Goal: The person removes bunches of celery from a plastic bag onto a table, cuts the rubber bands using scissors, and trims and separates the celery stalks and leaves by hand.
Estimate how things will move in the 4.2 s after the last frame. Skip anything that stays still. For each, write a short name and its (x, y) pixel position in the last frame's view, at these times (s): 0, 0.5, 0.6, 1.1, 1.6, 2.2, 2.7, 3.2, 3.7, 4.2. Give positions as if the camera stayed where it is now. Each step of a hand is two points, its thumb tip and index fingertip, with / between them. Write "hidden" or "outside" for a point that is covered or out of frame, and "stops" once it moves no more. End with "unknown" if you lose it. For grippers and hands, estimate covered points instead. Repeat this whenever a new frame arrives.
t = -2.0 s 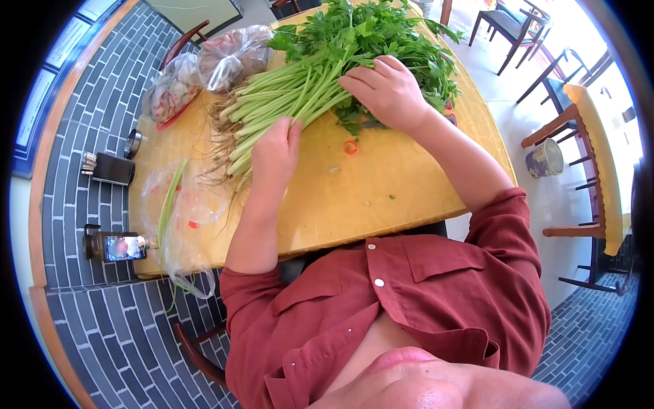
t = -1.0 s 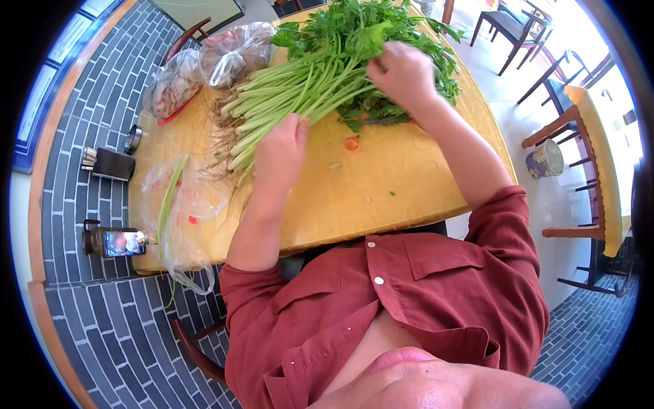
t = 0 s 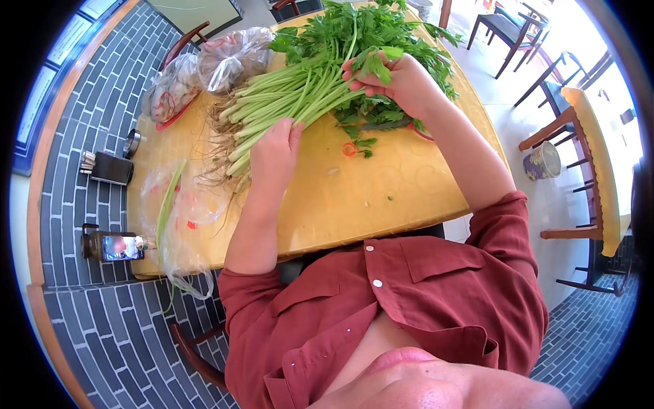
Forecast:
celery stalk bunch with root: (319, 106) (316, 107) (316, 107) (324, 108) (309, 99) (306, 98) (305, 99) (304, 98) (293, 98) (294, 97)
left hand: (301, 125)/(292, 127) (299, 125)/(290, 125) (299, 125)/(291, 126) (306, 128)/(296, 129) (290, 122)/(280, 123) (284, 122)/(275, 122) (280, 120)/(271, 120) (280, 121)/(272, 119) (271, 119)/(263, 117) (278, 120)/(270, 123)
right hand: (358, 73)/(348, 67) (363, 78)/(356, 76) (362, 76)/(356, 74) (367, 76)/(367, 63) (377, 117)/(357, 102) (384, 53)/(379, 48) (380, 58)/(369, 52) (365, 61)/(363, 59) (361, 114)/(358, 99) (349, 86)/(355, 80)

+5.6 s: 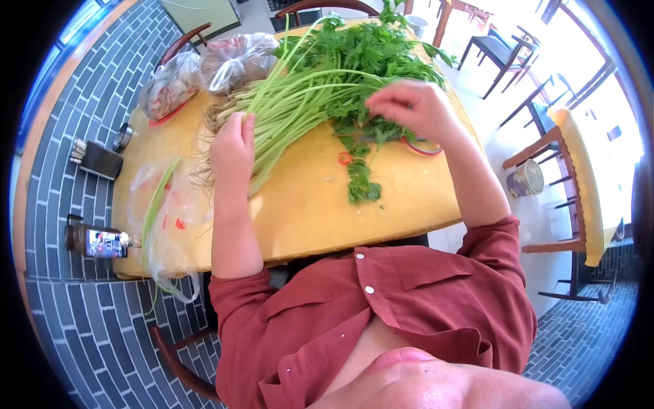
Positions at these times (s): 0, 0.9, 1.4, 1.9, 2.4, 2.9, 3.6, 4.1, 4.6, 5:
celery stalk bunch with root: (276, 90) (284, 93) (276, 88) (263, 90) (268, 90) (257, 88) (238, 81) (220, 70) (280, 50) (280, 39)
left hand: (252, 117)/(246, 117) (253, 117)/(246, 119) (246, 117)/(240, 117) (231, 115)/(227, 117) (241, 117)/(235, 119) (235, 117)/(231, 116) (218, 117)/(216, 120) (195, 108)/(197, 111) (252, 86)/(231, 91) (251, 90)/(223, 109)
right hand: (379, 113)/(372, 104) (392, 75)/(392, 76) (406, 82)/(397, 74) (401, 103)/(401, 102) (422, 76)/(420, 71) (405, 89)/(397, 76) (392, 78)/(387, 76) (399, 98)/(394, 94) (466, 81)/(460, 77) (447, 106)/(437, 96)

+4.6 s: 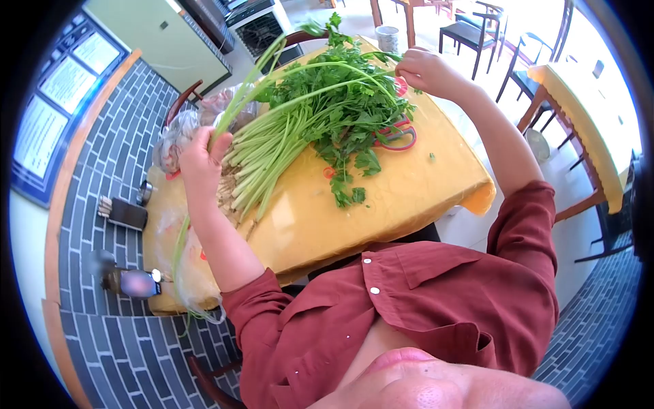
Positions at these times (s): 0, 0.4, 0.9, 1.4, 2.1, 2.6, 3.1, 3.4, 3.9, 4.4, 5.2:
celery stalk bunch with root: (241, 100) (237, 93) (228, 100) (228, 108) (249, 126) (265, 123) (216, 128) (225, 130) (252, 133) (271, 164) (284, 160)
left hand: (228, 131)/(217, 137) (227, 134)/(214, 151) (219, 142)/(209, 162) (224, 150)/(214, 169) (238, 158)/(224, 173) (248, 160)/(232, 168) (217, 163)/(208, 168) (220, 170)/(218, 177) (238, 177)/(227, 188) (251, 192)/(235, 191) (261, 189)/(239, 189)
right hand: (403, 71)/(399, 70) (391, 99)/(382, 94) (360, 108)/(350, 95) (357, 106)/(352, 100) (370, 93)/(367, 89) (382, 83)/(382, 78) (383, 140)/(355, 117) (399, 71)/(393, 64) (341, 61)/(333, 31) (393, 110)/(387, 113) (414, 101)/(415, 101)

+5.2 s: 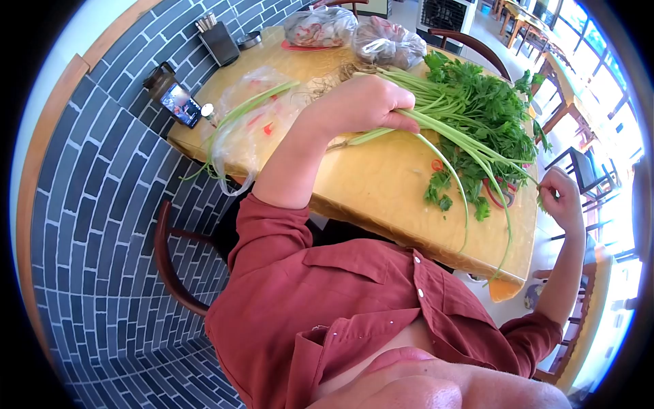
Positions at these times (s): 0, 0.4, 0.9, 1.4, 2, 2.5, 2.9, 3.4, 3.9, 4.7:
celery stalk bunch with root: (441, 128) (429, 107) (417, 76) (401, 89) (391, 23) (335, 32) (401, 69) (397, 70) (398, 67) (376, 76)
left hand: (413, 130)/(392, 111) (398, 111)/(379, 95) (370, 85)/(343, 78) (377, 96)/(355, 85) (366, 54)/(352, 60) (359, 40)/(370, 31) (414, 89)/(432, 65) (409, 77)/(419, 57) (423, 82)/(430, 72) (431, 140)/(434, 127)
right hand: (546, 188)/(547, 189) (552, 169)/(546, 165) (561, 140)/(556, 125) (540, 158)/(537, 153) (528, 164)/(521, 158) (482, 178)/(476, 167) (429, 127)/(425, 127) (430, 135)/(420, 140) (427, 141)/(419, 136) (436, 152)/(432, 139)

